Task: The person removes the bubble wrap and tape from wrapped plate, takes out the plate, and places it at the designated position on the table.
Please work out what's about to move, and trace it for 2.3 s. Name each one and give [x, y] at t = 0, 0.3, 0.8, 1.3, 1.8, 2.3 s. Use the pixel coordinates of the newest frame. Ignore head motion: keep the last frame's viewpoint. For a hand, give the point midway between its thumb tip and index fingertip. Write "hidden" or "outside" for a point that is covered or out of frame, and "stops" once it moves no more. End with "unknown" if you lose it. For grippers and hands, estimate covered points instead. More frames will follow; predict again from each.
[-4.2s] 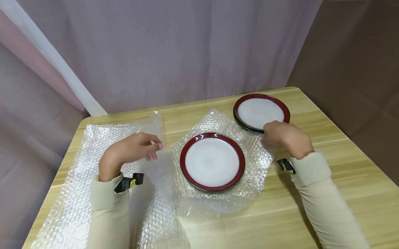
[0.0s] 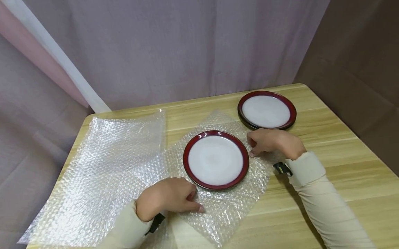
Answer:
right hand: [257, 150] [246, 144] [239, 140] stops

